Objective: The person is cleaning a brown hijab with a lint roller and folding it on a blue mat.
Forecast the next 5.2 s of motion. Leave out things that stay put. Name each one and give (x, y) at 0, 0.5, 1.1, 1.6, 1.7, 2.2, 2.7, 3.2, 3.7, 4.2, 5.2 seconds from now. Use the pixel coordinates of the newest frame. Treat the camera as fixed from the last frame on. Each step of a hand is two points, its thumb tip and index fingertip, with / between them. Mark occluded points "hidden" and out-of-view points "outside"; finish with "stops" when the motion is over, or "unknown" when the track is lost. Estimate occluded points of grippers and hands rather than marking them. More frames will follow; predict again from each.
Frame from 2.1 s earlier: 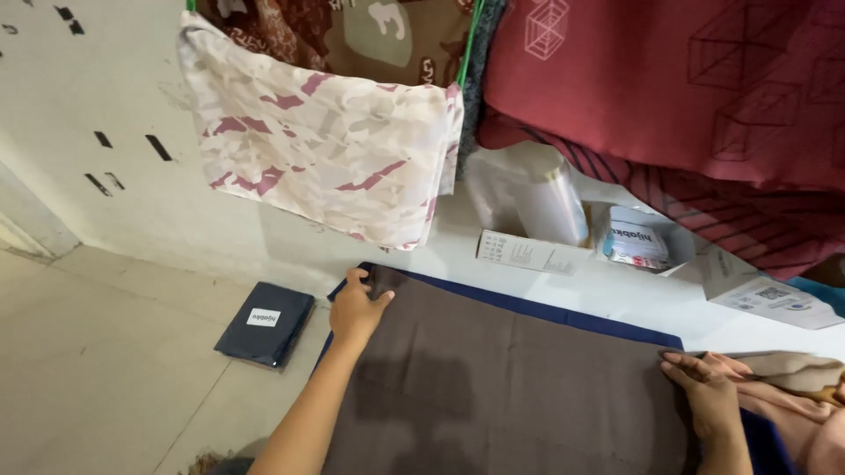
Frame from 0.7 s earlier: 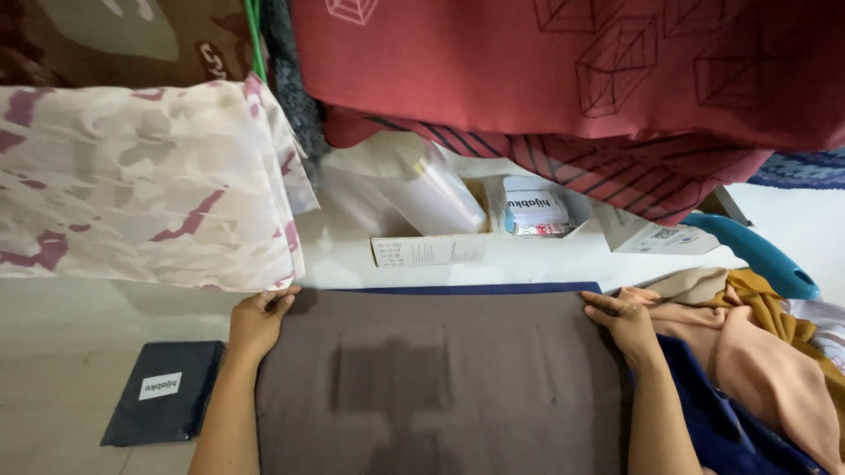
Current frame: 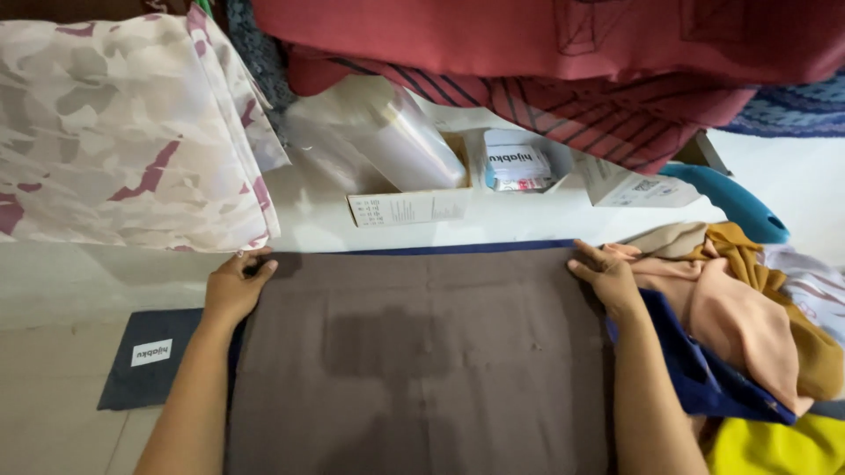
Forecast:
brown hijab: (422, 363) (424, 367) (420, 385) (416, 380) (415, 381) (420, 392) (428, 370) (429, 387) stops
blue lint roller: (706, 185) (706, 185) (706, 185) (706, 185) (706, 185) (706, 185) (706, 185) (706, 185) (688, 170) (402, 373) (411, 368)
left hand: (274, 264)/(269, 252) (264, 281)/(269, 267) (283, 361)/(288, 353) (286, 349)/(287, 351) (286, 351)/(286, 353) (341, 317)/(340, 298) (314, 294)/(296, 262) (276, 281)/(253, 253) (166, 349)/(158, 331) (279, 351)/(272, 316) (280, 335)/(261, 308)
right hand: (569, 264)/(578, 241) (585, 275)/(576, 248) (555, 345)/(550, 337) (551, 336)/(553, 338) (551, 338)/(552, 342) (476, 305)/(467, 290) (517, 279)/(530, 251) (629, 269)/(617, 265) (687, 186)/(687, 147) (451, 404)/(439, 370) (435, 403)/(432, 367)

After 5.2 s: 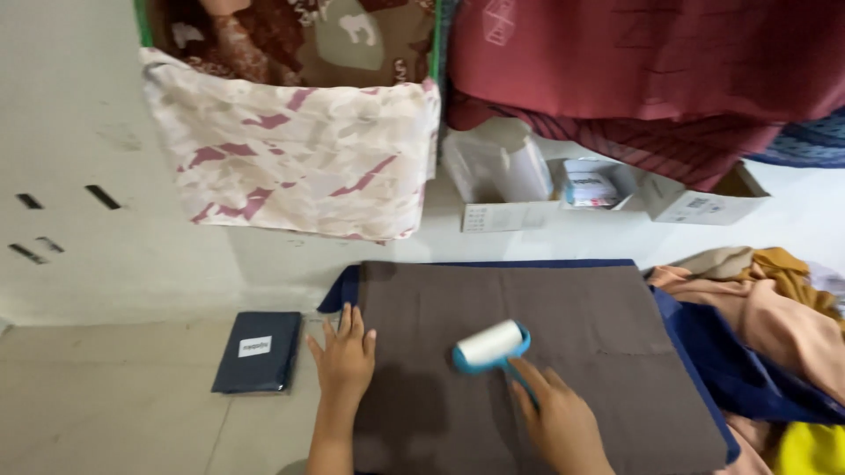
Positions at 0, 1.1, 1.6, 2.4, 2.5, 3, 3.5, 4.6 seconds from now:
blue lint roller: (496, 354) (498, 295) (532, 364) (568, 356) (575, 367) (588, 287) (635, 326) (754, 277)
left hand: (371, 333)/(355, 310) (401, 326)/(391, 300) (401, 328)/(390, 302) (400, 329)/(390, 303) (400, 329)/(390, 303) (397, 330)/(385, 305) (395, 327)/(382, 305) (381, 325)/(374, 297)
right hand: (515, 388)/(510, 359) (502, 322)/(504, 300) (543, 408)/(544, 375) (579, 400)/(581, 366) (590, 409)/(590, 376) (595, 311)/(596, 290) (646, 362)/(648, 336) (791, 325)/(790, 299)

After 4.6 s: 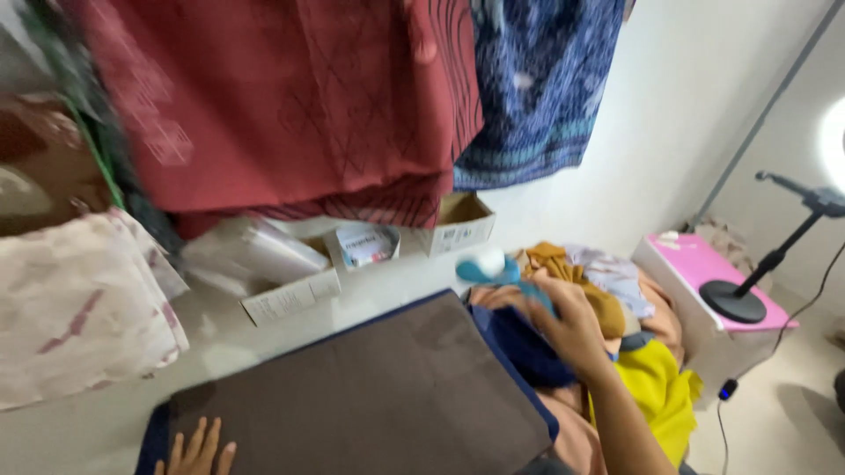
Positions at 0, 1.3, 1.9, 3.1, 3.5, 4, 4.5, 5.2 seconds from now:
brown hijab: (357, 416) (357, 416) (345, 429) (327, 376) (330, 384) (351, 381) (351, 382) (339, 381)
blue lint roller: (499, 273) (473, 223) stops
left hand: (233, 442)/(218, 414) outside outside (173, 405)/(165, 414) (176, 400)/(165, 408) (175, 399)/(170, 409) (181, 394)/(164, 404) (162, 402)/(155, 396)
right hand: (531, 300)/(526, 281) outside/(433, 467) (544, 420)/(522, 404) (444, 300)/(448, 302) (447, 301)/(451, 306) (455, 303)/(454, 297) (457, 300)/(452, 290) (476, 303)/(470, 290)

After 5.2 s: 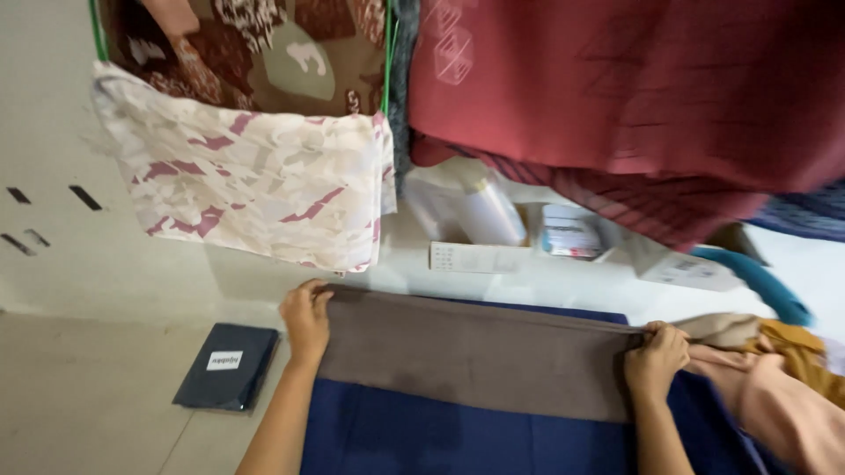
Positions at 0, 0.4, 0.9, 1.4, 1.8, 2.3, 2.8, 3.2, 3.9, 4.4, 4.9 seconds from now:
brown hijab: (473, 354) (495, 437) (467, 410) (468, 397) (471, 409) stops
blue lint roller: (742, 270) (742, 270) (742, 270) (742, 270) (742, 270) (742, 270) (742, 270) (716, 252) (350, 431) (526, 425) (699, 468)
left hand: (327, 291)/(324, 283) (221, 355)/(228, 355) (307, 327)/(297, 327) (331, 330)/(314, 311) (455, 388)/(461, 356) (355, 377)/(338, 340) (357, 376)/(339, 340) (325, 368)/(308, 331) (335, 388)/(350, 360) (335, 393)/(340, 362) (334, 389)/(337, 357)
right hand: (650, 347)/(650, 329) (819, 433)/(802, 430) (651, 374)/(660, 361) (637, 363)/(648, 356) (460, 393)/(463, 359) (603, 401)/(618, 370) (780, 345)/(773, 342) (746, 270)/(732, 233) (391, 435)/(377, 417) (578, 431)/(554, 417) outside/(715, 456)

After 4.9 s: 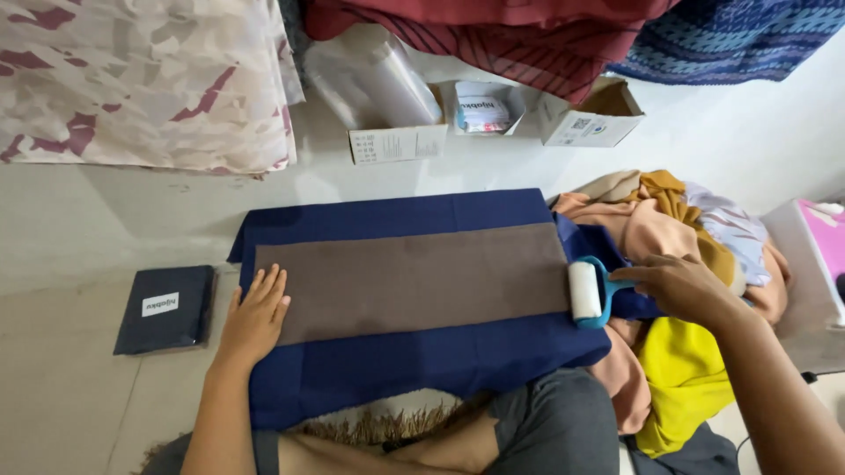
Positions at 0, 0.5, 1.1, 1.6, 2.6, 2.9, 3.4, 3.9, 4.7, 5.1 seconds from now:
brown hijab: (412, 281) (412, 281) (412, 281) (412, 281) (412, 281) (412, 281) (412, 286) (461, 282) (482, 275) (490, 272)
blue lint roller: (595, 289) (348, 267) (486, 242) (560, 250) (597, 113) (620, 122) stops
left hand: (287, 298)/(283, 271) (306, 277)/(296, 254) (305, 280)/(299, 255) (301, 280)/(294, 254) (289, 286)/(263, 286) (278, 289)/(264, 276) (276, 305)/(268, 266) (432, 260)/(416, 205) (572, 287)/(558, 242) (498, 261)/(500, 241)
right hand: (641, 287)/(606, 277) (380, 264)/(362, 252) (522, 240)/(501, 225) (606, 248)/(612, 226) (611, 127)/(621, 109) (461, 230)/(460, 191) (420, 336)/(389, 248) (430, 298)/(437, 234) (595, 269)/(580, 257) (567, 281)/(586, 251)

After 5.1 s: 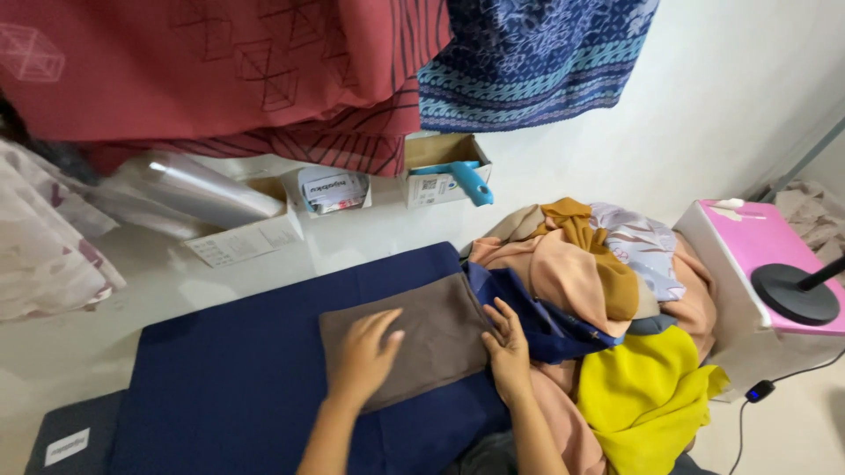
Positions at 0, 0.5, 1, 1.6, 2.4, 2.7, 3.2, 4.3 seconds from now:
brown hijab: (407, 340) (410, 347) (410, 347) (424, 350) (343, 365) (327, 400) (297, 323) (320, 411)
left hand: (397, 333)/(399, 311) (383, 363)/(366, 325) (384, 366)/(358, 327) (364, 409)/(336, 413) (256, 313)/(254, 299) (231, 303)/(232, 292) (242, 384)/(235, 390) (310, 458)/(318, 389)
right hand: (483, 336)/(495, 301) (394, 340)/(388, 311) (453, 308)/(469, 284) (338, 336)/(329, 324) (401, 280)/(396, 259) (367, 287)/(363, 271) (390, 350)/(376, 349) (330, 434)/(309, 385)

